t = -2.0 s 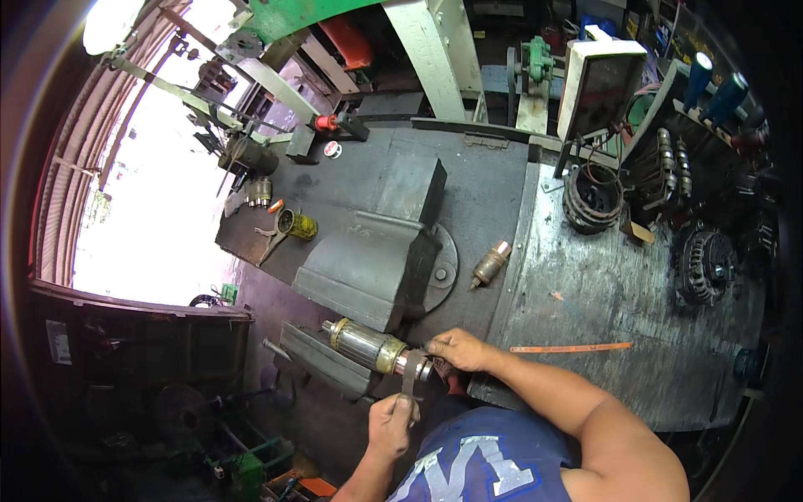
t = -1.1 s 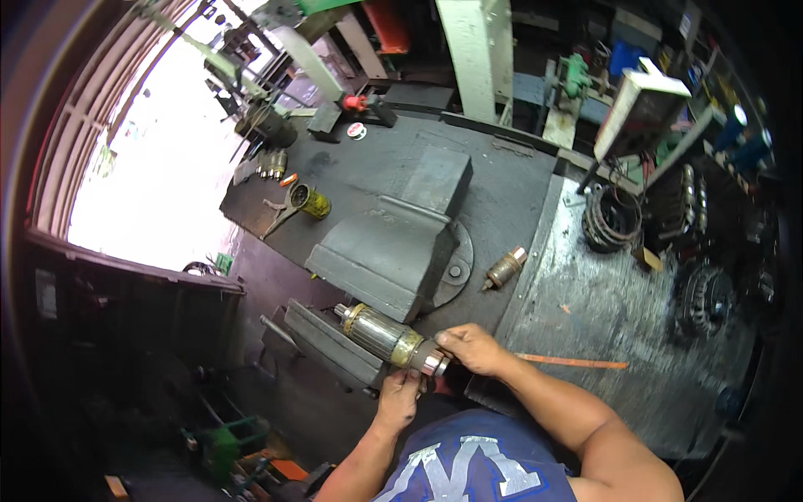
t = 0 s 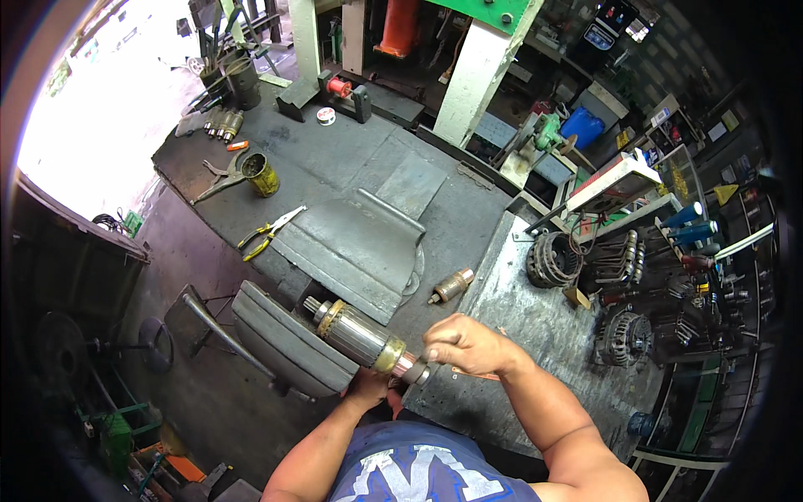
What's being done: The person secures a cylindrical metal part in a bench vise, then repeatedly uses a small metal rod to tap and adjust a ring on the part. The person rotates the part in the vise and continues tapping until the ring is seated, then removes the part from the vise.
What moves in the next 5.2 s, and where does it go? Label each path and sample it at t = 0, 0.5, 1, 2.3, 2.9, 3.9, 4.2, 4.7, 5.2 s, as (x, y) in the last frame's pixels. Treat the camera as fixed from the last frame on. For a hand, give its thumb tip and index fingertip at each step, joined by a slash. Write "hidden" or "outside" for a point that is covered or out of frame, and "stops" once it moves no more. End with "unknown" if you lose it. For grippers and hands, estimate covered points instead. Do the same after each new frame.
brown emery cloth strip: (415, 370) (415, 354) (416, 360) (355, 362) (357, 371) (349, 362) (353, 362) (363, 371) (366, 366)
left hand: (401, 370)/(396, 367) (392, 372)/(396, 374) (387, 364)/(393, 359) (356, 390)/(357, 413) (362, 396)/(361, 418) (352, 394)/(347, 415) (358, 397)/(350, 421) (367, 398)/(359, 421) (364, 395)/(356, 417)
right hand: (428, 340)/(445, 349) (421, 319)/(436, 332) (422, 323)/(440, 332) (373, 353)/(372, 378) (370, 357)/(368, 380) (382, 353)/(377, 381) (380, 356)/(372, 378) (380, 374)/(379, 396) (382, 352)/(377, 375)

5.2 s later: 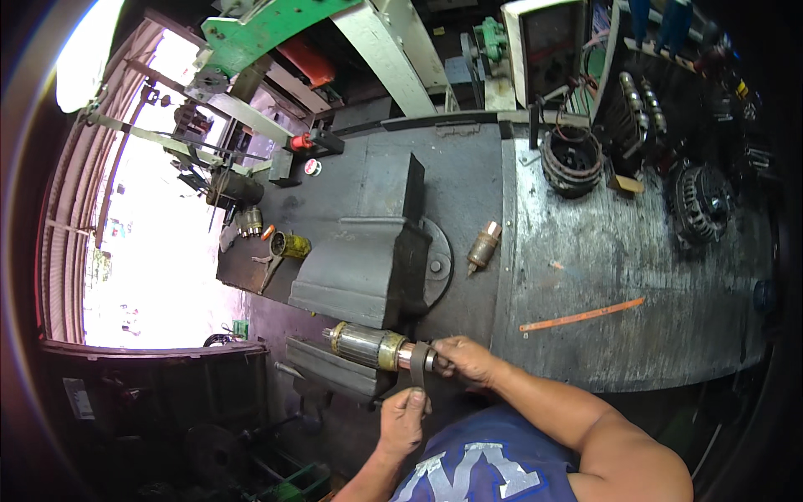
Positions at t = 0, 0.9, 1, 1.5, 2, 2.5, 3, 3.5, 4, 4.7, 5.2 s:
brown emery cloth strip: (418, 363) (471, 325) (471, 319) (463, 337) (437, 339) (440, 351) (474, 316) (480, 313) (453, 337) (426, 348) (454, 336)
left hand: (416, 391)/(424, 411) (463, 339)/(467, 332) (458, 345)/(469, 341) (445, 352)/(455, 363) (439, 368)/(451, 377) (439, 369)/(449, 379) (462, 338)/(472, 344) (468, 339)/(475, 331) (446, 356)/(457, 364) (430, 372)/(440, 387) (440, 370)/(451, 380)
right hand: (431, 344)/(438, 366) (439, 303)/(466, 295) (443, 290)/(472, 289) (444, 314)/(468, 313) (431, 309)/(451, 315) (435, 324)/(455, 327) (443, 303)/(459, 296) (445, 292)/(468, 286) (433, 316)/(456, 312) (433, 322)/(449, 325) (444, 307)/(463, 311)

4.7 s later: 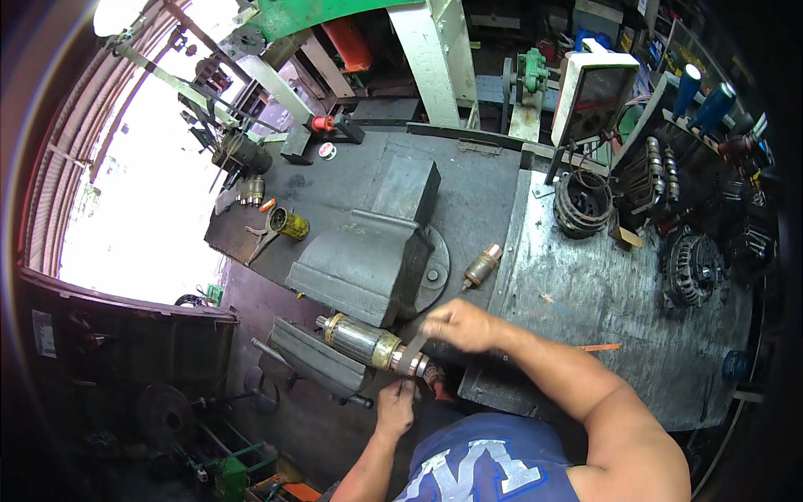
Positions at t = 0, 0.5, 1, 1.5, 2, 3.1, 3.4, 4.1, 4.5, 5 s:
brown emery cloth strip: (410, 353) (440, 345) (444, 348) (420, 343) (405, 358) (408, 356) (426, 354) (487, 345) (469, 337) (420, 346)
left hand: (410, 376)/(415, 392) (420, 376)/(427, 387) (428, 364)/(432, 366) (413, 373)/(420, 387) (406, 367)/(413, 379) (406, 385)/(410, 398) (419, 365)/(424, 374) (470, 340)/(472, 335) (450, 350)/(455, 343) (412, 370)/(421, 386)
right hand: (425, 329)/(438, 334) (439, 317)/(455, 323) (433, 329)/(455, 326) (426, 314)/(446, 323) (420, 333)/(437, 336) (417, 323)/(433, 330) (423, 328)/(441, 333) (449, 339)/(468, 323) (447, 309)/(470, 306) (425, 320)/(442, 328)

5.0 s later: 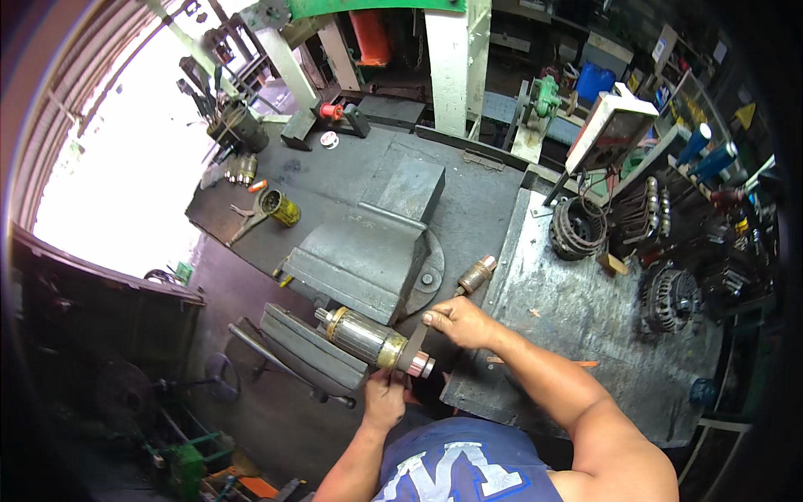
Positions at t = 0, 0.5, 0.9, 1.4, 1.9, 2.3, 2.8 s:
brown emery cloth strip: (412, 348) (412, 360) (421, 355) (412, 349) (427, 347) (460, 338) (469, 349)
left hand: (401, 372)/(407, 389) (397, 381)/(398, 397) (401, 388)/(404, 401) (398, 375)/(402, 389) (409, 371)/(414, 385) (437, 365)/(442, 362) (439, 362)/(443, 358)
right hand: (422, 322)/(435, 331) (434, 334)/(438, 341) (429, 319)/(441, 326) (428, 327)/(438, 328) (429, 316)/(446, 323) (444, 313)/(463, 315) (452, 323)/(473, 316)

